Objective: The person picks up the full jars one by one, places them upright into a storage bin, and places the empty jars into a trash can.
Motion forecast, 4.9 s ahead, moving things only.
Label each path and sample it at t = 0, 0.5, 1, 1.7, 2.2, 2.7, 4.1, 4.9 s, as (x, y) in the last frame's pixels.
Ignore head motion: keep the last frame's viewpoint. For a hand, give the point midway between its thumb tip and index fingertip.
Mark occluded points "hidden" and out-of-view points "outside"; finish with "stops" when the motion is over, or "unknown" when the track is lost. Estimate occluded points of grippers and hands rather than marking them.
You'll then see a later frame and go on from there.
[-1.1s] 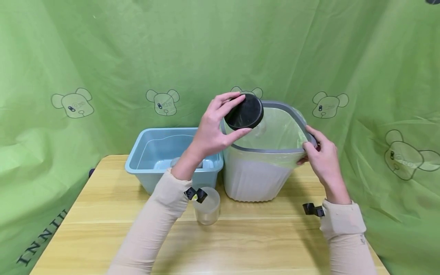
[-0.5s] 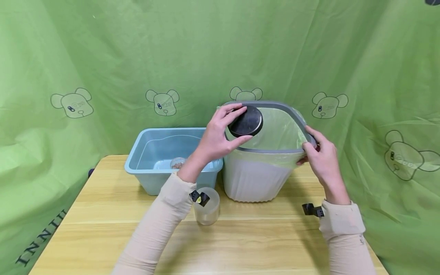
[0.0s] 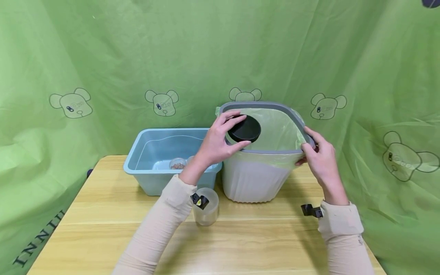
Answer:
clear jar with translucent lid: (206, 208) (206, 208) (206, 208) (206, 208) (206, 208) (206, 207) (208, 174) (217, 134)
left hand: (258, 130) (256, 129) (252, 130) (233, 156) (224, 183) (221, 200) (218, 173) (219, 131)

